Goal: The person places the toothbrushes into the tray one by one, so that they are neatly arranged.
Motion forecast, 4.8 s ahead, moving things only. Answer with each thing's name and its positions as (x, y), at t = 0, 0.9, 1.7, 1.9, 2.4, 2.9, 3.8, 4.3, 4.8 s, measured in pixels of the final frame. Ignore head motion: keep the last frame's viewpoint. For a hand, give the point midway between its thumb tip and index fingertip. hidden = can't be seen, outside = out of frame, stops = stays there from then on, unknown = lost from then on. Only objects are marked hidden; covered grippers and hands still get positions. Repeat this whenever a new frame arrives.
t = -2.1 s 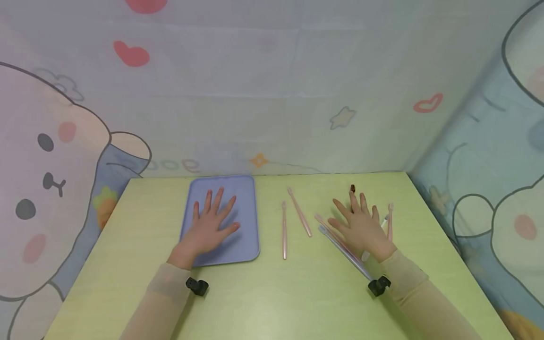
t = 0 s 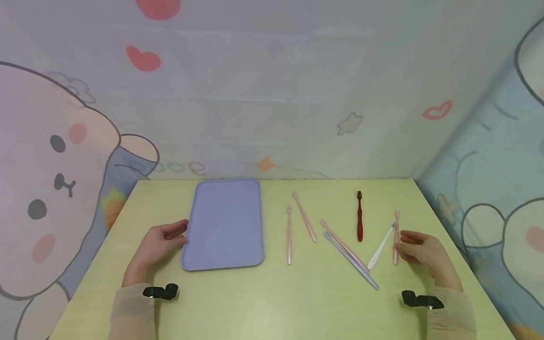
pink toothbrush: (396, 238) (400, 239) (400, 239) (400, 240) (401, 242) (401, 240) (387, 225) (361, 217) (331, 216)
right hand: (390, 234) (390, 236) (390, 238) (391, 238) (391, 238) (392, 235) (377, 223) (353, 214) (326, 214)

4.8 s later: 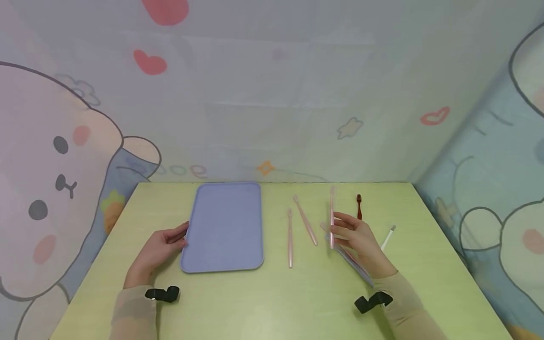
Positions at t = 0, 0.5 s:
pink toothbrush: (332, 218) (303, 223)
right hand: (326, 217) (299, 221)

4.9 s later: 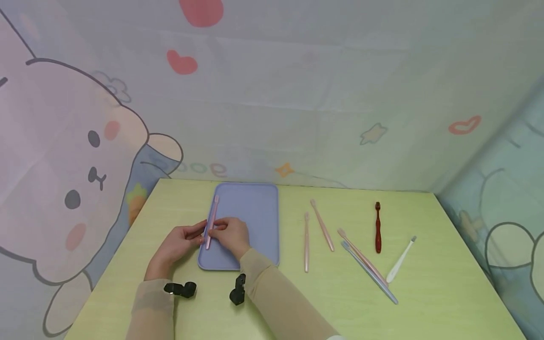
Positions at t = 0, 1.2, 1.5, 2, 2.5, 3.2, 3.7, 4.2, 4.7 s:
right hand: (214, 224) (216, 222) (219, 220) (228, 216) (256, 211) (298, 208) (332, 209) (367, 224) (397, 241)

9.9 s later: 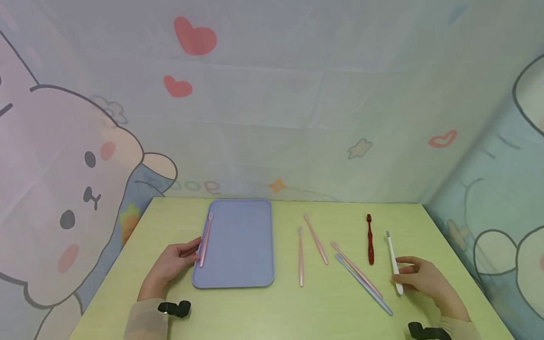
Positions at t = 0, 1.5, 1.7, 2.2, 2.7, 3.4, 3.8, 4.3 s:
white toothbrush: (394, 263) (358, 253) (349, 252) (336, 252) (311, 249) (268, 250) (252, 247) (239, 247)
right hand: (385, 261) (351, 253) (341, 251) (329, 252) (306, 250) (267, 252) (251, 249) (238, 248)

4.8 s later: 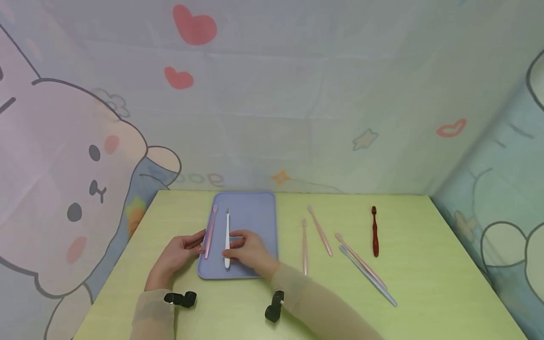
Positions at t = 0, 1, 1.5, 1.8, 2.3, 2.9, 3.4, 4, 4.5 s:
white toothbrush: (228, 238) (218, 233) stops
right hand: (227, 240) (218, 234) (218, 233) (217, 234) (218, 235) (218, 234) (218, 234) (222, 236) (241, 236)

